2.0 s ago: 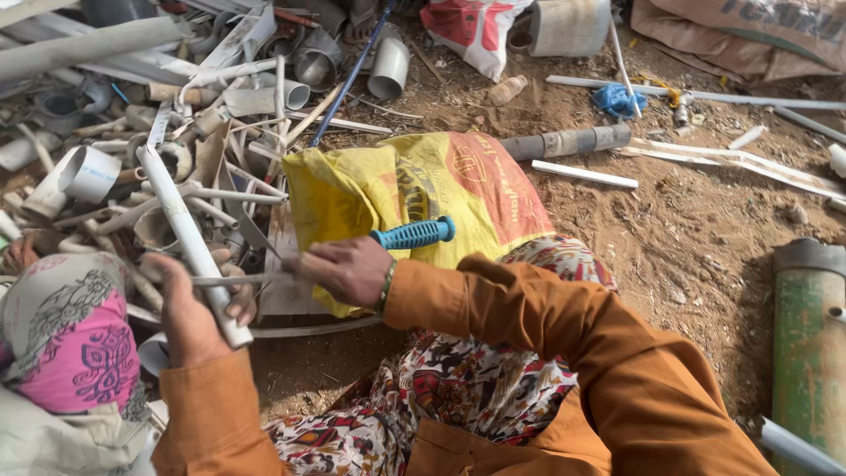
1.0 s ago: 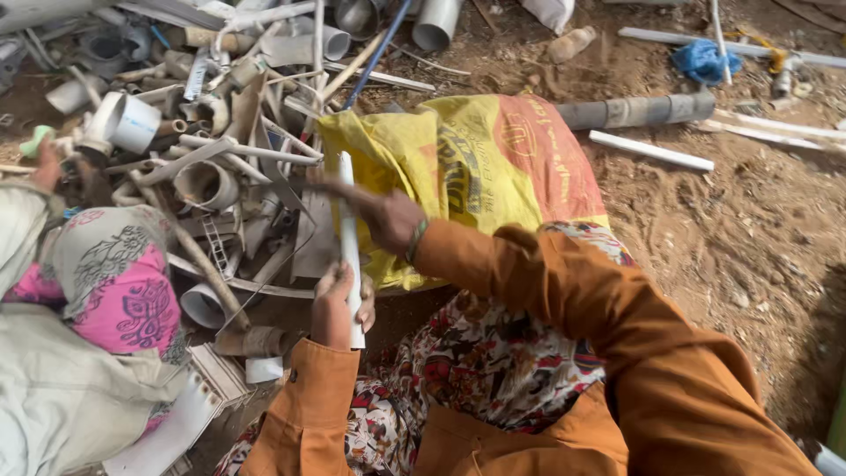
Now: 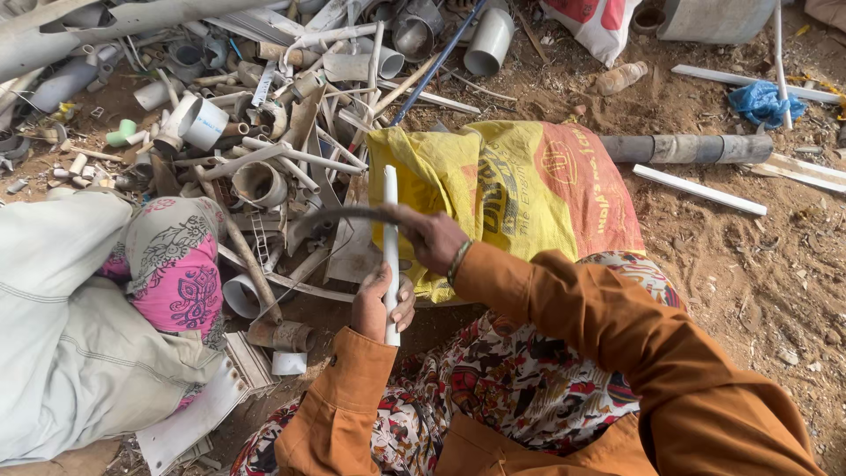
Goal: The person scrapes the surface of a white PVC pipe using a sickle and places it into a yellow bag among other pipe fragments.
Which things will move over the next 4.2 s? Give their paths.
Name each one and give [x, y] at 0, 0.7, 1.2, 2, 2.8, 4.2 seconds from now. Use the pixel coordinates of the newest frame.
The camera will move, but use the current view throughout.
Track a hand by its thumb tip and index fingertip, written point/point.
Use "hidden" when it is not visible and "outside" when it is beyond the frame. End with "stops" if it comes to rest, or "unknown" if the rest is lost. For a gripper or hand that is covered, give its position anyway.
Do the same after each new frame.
short white PVC pipe: [391, 255] [393, 252] [405, 235] [400, 234] [402, 237] [400, 229]
sickle with blue handle: [389, 217] [388, 230] [409, 191] [406, 187] [410, 173] [411, 181]
left hand: [383, 263]/[400, 268] [387, 256]/[398, 269] [414, 272]/[402, 267] [404, 268]/[392, 256] stops
right hand: [405, 223]/[381, 211] [405, 238]/[389, 216] [418, 197]/[398, 184] [411, 194]/[398, 176] [421, 184]/[412, 163] [422, 195]/[409, 180]

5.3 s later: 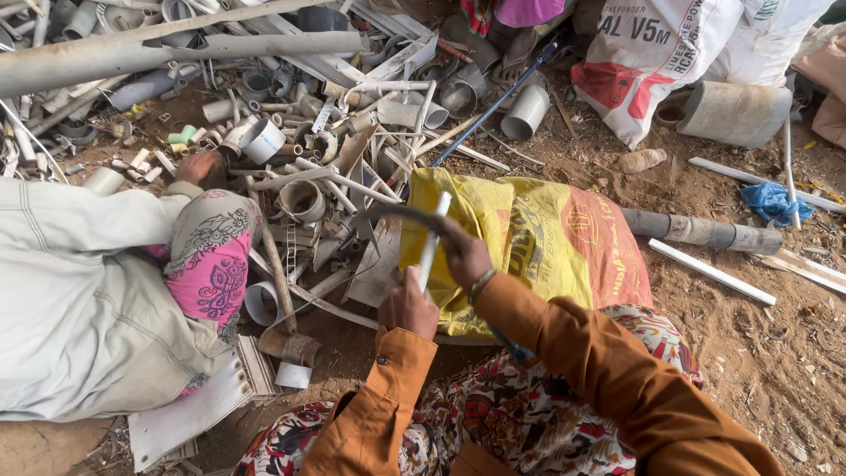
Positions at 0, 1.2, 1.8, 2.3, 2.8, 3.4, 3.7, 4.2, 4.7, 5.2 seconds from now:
short white PVC pipe: [428, 257] [433, 255] [428, 258] [437, 261] [430, 262] [434, 266] [437, 268] [431, 269] [441, 269] [437, 261]
sickle with blue handle: [442, 227] [453, 221] [434, 243] [460, 195] [432, 246] [454, 221] [463, 209] [439, 252] [466, 199] [458, 221]
left hand: [423, 288]/[416, 270] [436, 287]/[423, 273] [433, 286]/[421, 273] [439, 292]/[427, 279] [437, 288]/[430, 282] [440, 290]/[432, 283] [440, 293]/[433, 288] [440, 291]/[430, 282] [446, 301]/[433, 280] [436, 297]/[428, 274]
right hand: [449, 232]/[440, 213] [453, 229]/[441, 206] [448, 240]/[430, 225] [457, 209]/[447, 190] [448, 240]/[428, 224] [453, 226]/[438, 206] [459, 212]/[449, 193] [446, 244]/[435, 221] [464, 215]/[460, 192] [457, 224]/[452, 199]

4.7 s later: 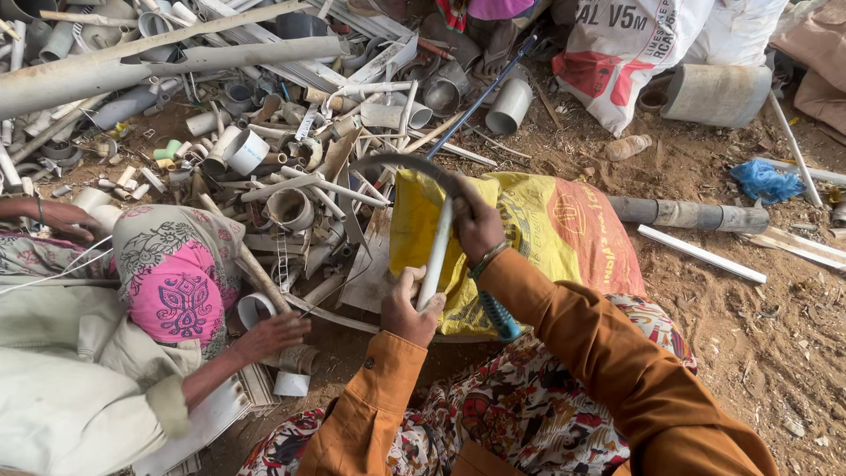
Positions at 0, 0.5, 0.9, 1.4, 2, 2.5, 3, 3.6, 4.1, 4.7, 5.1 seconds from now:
short white PVC pipe: [435, 262] [430, 254] [420, 240] [434, 260] [425, 250] [452, 260] [447, 257] [417, 243] [434, 238] [449, 244] [454, 250]
sickle with blue handle: [455, 192] [449, 214] [433, 216] [457, 187] [436, 236] [470, 193] [466, 203] [442, 255] [470, 237] [469, 213] [475, 212]
left hand: [442, 293]/[427, 273] [431, 290]/[422, 267] [423, 265]/[410, 253] [442, 281]/[425, 266] [433, 281]/[422, 262] [451, 295]/[442, 271] [444, 294]/[434, 271] [426, 281]/[416, 261] [439, 281]/[428, 257] [448, 289]/[437, 263] [453, 294]/[443, 268]
right hand: [455, 208]/[449, 185] [448, 217]/[442, 193] [436, 221]/[425, 198] [461, 204]/[453, 177] [443, 243]/[432, 222] [469, 204]/[462, 180] [466, 208]/[459, 186] [447, 256]/[449, 256] [465, 249]/[478, 235] [462, 220]/[463, 219] [466, 210]/[471, 224]

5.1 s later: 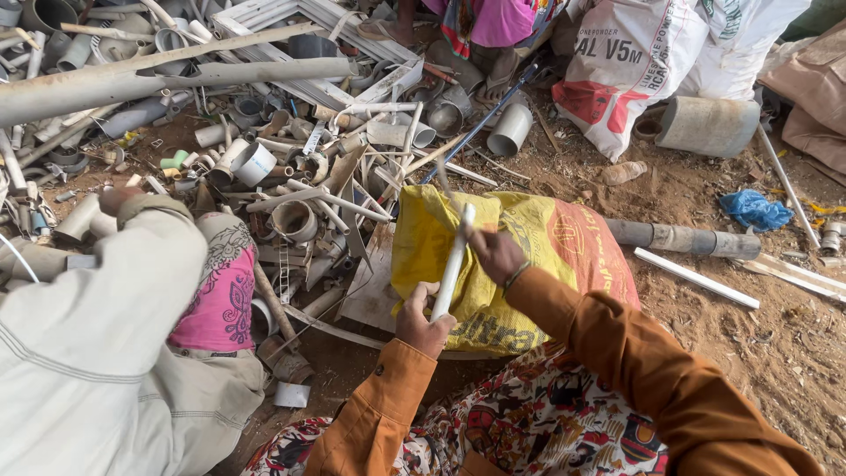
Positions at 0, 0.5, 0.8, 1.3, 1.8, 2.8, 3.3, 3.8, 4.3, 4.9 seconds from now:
short white PVC pipe: [451, 272] [437, 275] [438, 281] [407, 263] [450, 259] [442, 264] [461, 274] [465, 280] [455, 279] [439, 279]
sickle with blue handle: [472, 234] [449, 259] [437, 288] [446, 284] [489, 220] [476, 277] [491, 261] [491, 249] [488, 263] [467, 281]
left hand: [449, 317]/[439, 290] [443, 290]/[434, 290] [420, 274]/[432, 304] [400, 269]/[403, 280] [447, 270]/[446, 276] [458, 286]/[447, 277] [472, 301]/[461, 285] [471, 310]/[460, 297] [462, 303]/[452, 291] [449, 304]/[439, 291]
right hand: [464, 233]/[468, 245] [441, 262]/[449, 279] [432, 302]/[444, 297] [461, 310]/[466, 270] [482, 237]/[487, 236] [481, 292]/[484, 294] [487, 287]/[492, 287] [480, 279]/[487, 278] [478, 295]/[485, 292] [463, 306]/[471, 302]

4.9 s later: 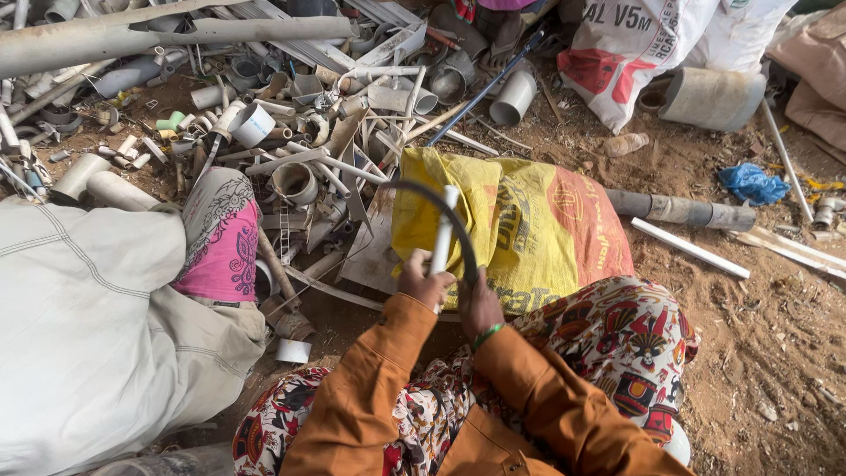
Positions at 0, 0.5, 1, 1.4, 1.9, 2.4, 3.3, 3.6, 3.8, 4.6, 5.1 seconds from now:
short white PVC pipe: [442, 247] [449, 253] [439, 233] [447, 229] [432, 223] [441, 231] [437, 224] [447, 223] [429, 220] [449, 222] [449, 225]
sickle with blue handle: [468, 251] [481, 234] [476, 252] [501, 196] [471, 241] [471, 216] [478, 228] [483, 210] [478, 243] [497, 229] [498, 207]
left hand: [451, 272]/[441, 259] [455, 277]/[445, 263] [447, 261]/[439, 247] [451, 253]/[448, 242] [430, 244]/[436, 238] [439, 254]/[447, 239] [431, 247]/[445, 236] [435, 251]/[454, 240] [417, 243]/[440, 232] [438, 257]/[459, 244] [425, 254]/[457, 252]
right hand: [464, 276]/[472, 272] [475, 260]/[477, 261] [477, 272]/[478, 270] [495, 224]/[502, 202] [474, 253]/[476, 249] [464, 238]/[478, 225] [465, 262]/[474, 253] [466, 246]/[475, 239] [464, 271]/[470, 263] [479, 263]/[486, 244] [475, 252]/[482, 234]

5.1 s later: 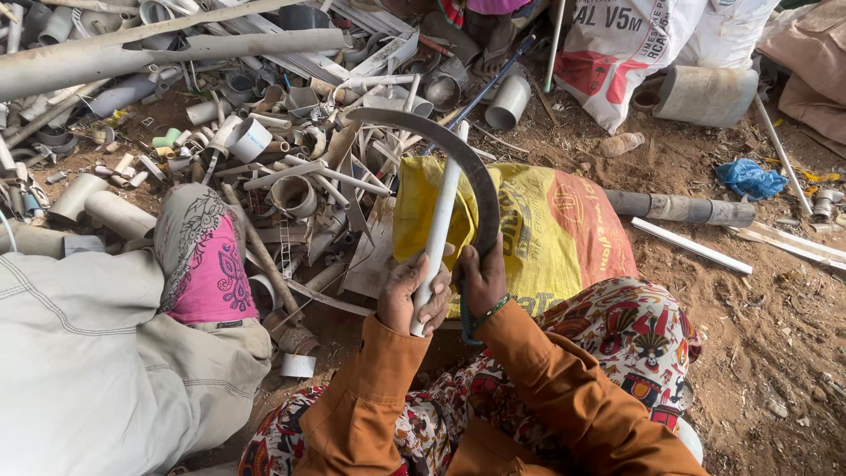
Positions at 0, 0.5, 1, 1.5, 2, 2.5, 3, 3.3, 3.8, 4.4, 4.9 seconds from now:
short white PVC pipe: [439, 229] [423, 225] [434, 224] [443, 235] [446, 226] [425, 218] [424, 227] [417, 223] [407, 214] [444, 175] [408, 235]
sickle with blue handle: [488, 208] [479, 241] [487, 256] [487, 223] [493, 213] [476, 259] [475, 262] [469, 256] [468, 263] [602, 156] [562, 147]
left hand: [416, 260]/[448, 256] [410, 254]/[435, 248] [435, 260]/[434, 256] [434, 269]/[451, 263] [447, 271]/[441, 262] [434, 264]/[421, 248] [435, 267]/[421, 256] [428, 264]/[418, 254] [420, 249]/[409, 241] [447, 212]/[442, 203] [394, 248]/[405, 263]
right hand: [467, 254]/[474, 236] [463, 282]/[472, 255] [473, 286]/[479, 262] [468, 264]/[481, 240] [473, 259]/[478, 245] [463, 293]/[470, 271] [462, 293]/[468, 268] [455, 288]/[459, 271] [458, 293]/[464, 278] [585, 184]/[591, 171] [542, 177]/[542, 184]

